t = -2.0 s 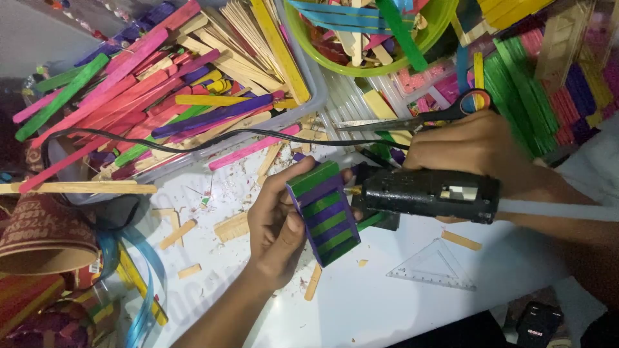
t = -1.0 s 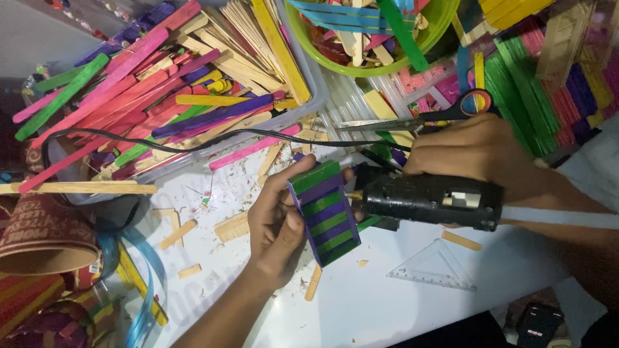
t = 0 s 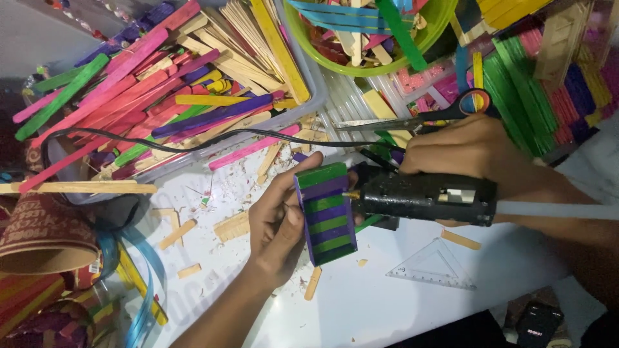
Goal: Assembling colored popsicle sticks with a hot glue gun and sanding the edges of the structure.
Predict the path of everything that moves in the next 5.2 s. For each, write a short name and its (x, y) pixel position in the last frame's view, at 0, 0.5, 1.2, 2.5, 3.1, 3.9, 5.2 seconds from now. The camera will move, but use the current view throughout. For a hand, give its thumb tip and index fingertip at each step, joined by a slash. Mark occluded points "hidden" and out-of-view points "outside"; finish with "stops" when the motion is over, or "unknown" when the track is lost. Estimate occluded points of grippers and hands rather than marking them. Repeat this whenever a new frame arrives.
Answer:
black hot glue gun: (426, 197) (427, 204) (420, 201) (280, 146) (255, 139) stops
green and purple striped popsicle stick box: (326, 214) (335, 212) (336, 216) (349, 307) (339, 286) (307, 228) (344, 161)
green popsicle stick: (367, 223) (367, 223) (367, 223) (367, 223) (367, 223) (383, 198) (407, 217)
left hand: (299, 212)/(319, 158) (313, 218)/(324, 162) (313, 217)/(327, 163) (331, 337)/(322, 272) (322, 313)/(311, 248) (278, 245)/(280, 180) (290, 242)/(285, 163)
right hand: (409, 193)/(416, 180) (402, 203)/(407, 188) (400, 178)/(402, 179) (303, 185)/(299, 127) (295, 176)/(297, 143) (409, 204)/(403, 193) (374, 204)/(387, 208)

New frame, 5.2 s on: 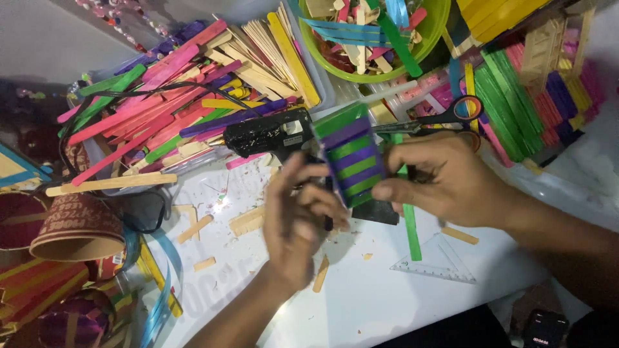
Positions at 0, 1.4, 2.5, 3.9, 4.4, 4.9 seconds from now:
green and purple striped popsicle stick box: (350, 157) (356, 176) (338, 192) (337, 197) stops
green popsicle stick: (407, 203) (407, 217) (404, 187) (367, 197) (361, 197) (368, 192)
left hand: (304, 224)/(298, 158) (312, 212)/(325, 172) (330, 215)/(301, 149) (342, 206)/(326, 159) stops
right hand: (377, 194)/(389, 199) (380, 214)/(371, 204) (412, 184)/(397, 168) (361, 204)/(360, 186) (361, 206)/(356, 187) (374, 202)/(375, 191)

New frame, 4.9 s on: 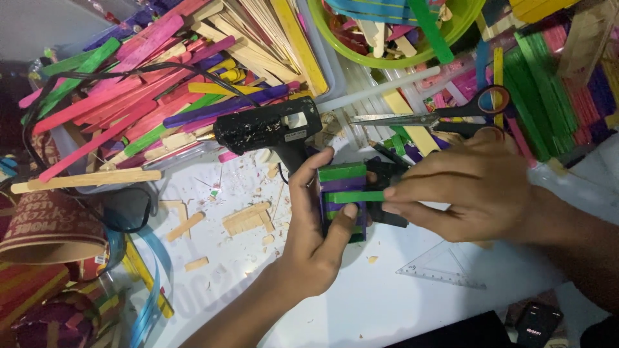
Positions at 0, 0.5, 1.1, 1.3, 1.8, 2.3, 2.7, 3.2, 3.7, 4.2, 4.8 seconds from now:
green and purple striped popsicle stick box: (343, 201) (345, 203) (344, 202) (344, 202) (346, 202) (345, 203) (345, 203) (352, 203) (361, 197) (377, 215) (378, 199)
green popsicle stick: (379, 196) (362, 200) (362, 196) (362, 195) (364, 192) (365, 193) (366, 192) (394, 187) (409, 185) (420, 184) (429, 177)
left hand: (350, 208)/(333, 156) (352, 209)/(334, 155) (352, 209)/(336, 155) (352, 208)/(334, 155) (340, 205)/(336, 153) (328, 201)/(338, 158) (328, 199)/(339, 163) (335, 203)/(345, 162) (353, 212)/(339, 145) (347, 227)/(345, 194) (354, 213)/(356, 191)
right hand: (384, 206)/(387, 194) (372, 203)/(372, 199) (375, 202)/(371, 193) (375, 201)/(372, 192) (380, 199)/(373, 190) (378, 203)/(377, 193) (380, 199)/(377, 192) (379, 204)/(387, 166) (386, 195)/(379, 160) (404, 193)/(390, 161) (396, 182)/(390, 150)

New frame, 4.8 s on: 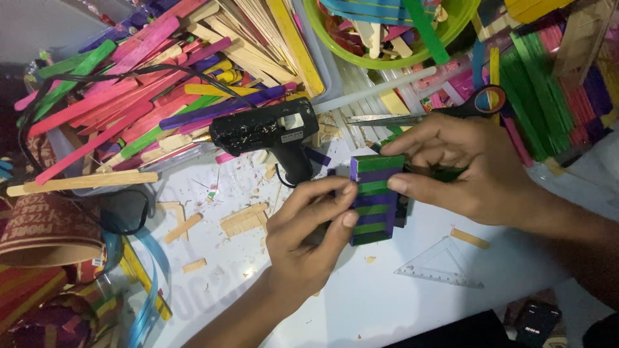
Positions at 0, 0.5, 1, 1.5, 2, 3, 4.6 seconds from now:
green and purple striped popsicle stick box: (374, 199) (374, 199) (373, 195) (368, 199) (355, 210) (368, 212) (360, 237)
green popsicle stick: (426, 177) (429, 176) (426, 175) (411, 178) (383, 178) (389, 163) (394, 222)
left hand: (351, 213)/(352, 192) (351, 213)/(348, 200) (350, 208)/(340, 181) (343, 205)/(328, 171) (344, 198)/(340, 171) (365, 216)/(331, 202) (348, 205)/(352, 198)
right hand: (393, 182)/(387, 150) (394, 183)/(385, 148) (396, 181)/(383, 144) (385, 188)/(387, 146) (398, 190)/(402, 184) (389, 199)/(395, 194) (449, 218)/(438, 175)

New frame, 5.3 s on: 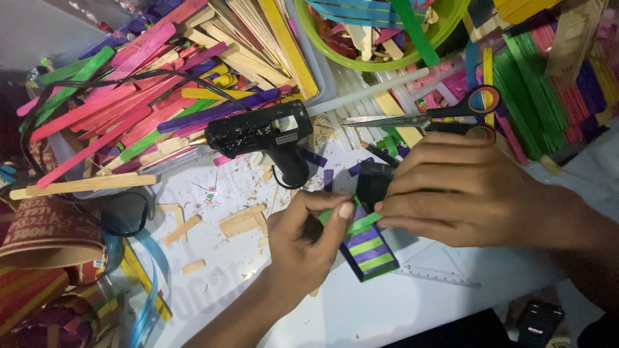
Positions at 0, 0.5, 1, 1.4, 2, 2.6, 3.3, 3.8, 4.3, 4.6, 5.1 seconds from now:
green and purple striped popsicle stick box: (362, 242) (369, 207) (375, 207) (378, 207) (378, 201) (384, 202) (380, 206) (389, 202) (382, 207) (382, 212) (372, 214)
green popsicle stick: (371, 219) (371, 158) (353, 166) (358, 169) (352, 162) (356, 164) (358, 172) (351, 172) (353, 174) (365, 183) (351, 175)
left hand: (346, 209)/(343, 202) (355, 213)/(341, 180) (363, 216)/(354, 196) (366, 218)/(358, 198) (360, 212)/(352, 190) (363, 213)/(353, 190) (369, 216)/(357, 202) (363, 214)/(352, 201) (358, 209)/(356, 198) (368, 219)/(360, 208) (363, 217)/(353, 205)
right hand: (382, 225)/(376, 210) (389, 202)/(391, 187) (366, 198)/(371, 192) (374, 196)/(378, 199) (372, 205)/(369, 185) (386, 187)/(385, 174) (374, 197)/(374, 191) (439, 125)/(440, 117) (371, 194)/(370, 194) (376, 197)/(379, 204) (370, 199)/(378, 201)

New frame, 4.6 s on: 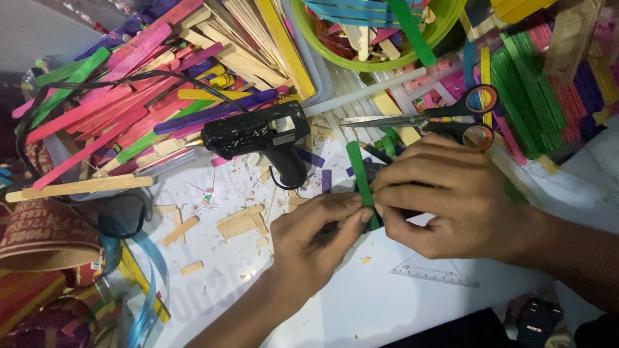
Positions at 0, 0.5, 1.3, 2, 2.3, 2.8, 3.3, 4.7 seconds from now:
green and purple striped popsicle stick box: (379, 213) (369, 215) (392, 205) (378, 199) (379, 197) (374, 201) (366, 179) (371, 175)
green popsicle stick: (363, 184) (349, 176) (349, 191) (359, 228) (363, 246) (347, 170) (326, 170) (337, 178)
left hand: (366, 220)/(358, 209) (360, 218)/(351, 206) (358, 220)/(351, 210) (361, 220)/(353, 198) (356, 218)/(352, 203) (354, 217)/(346, 192) (343, 208)/(328, 202) (358, 225)/(335, 215)
right hand: (373, 198)/(376, 204) (367, 200)/(376, 202) (429, 151)/(411, 141) (461, 150)/(457, 139) (423, 179)/(399, 167) (387, 192)/(380, 178) (370, 193)/(381, 185) (372, 191)/(371, 186)

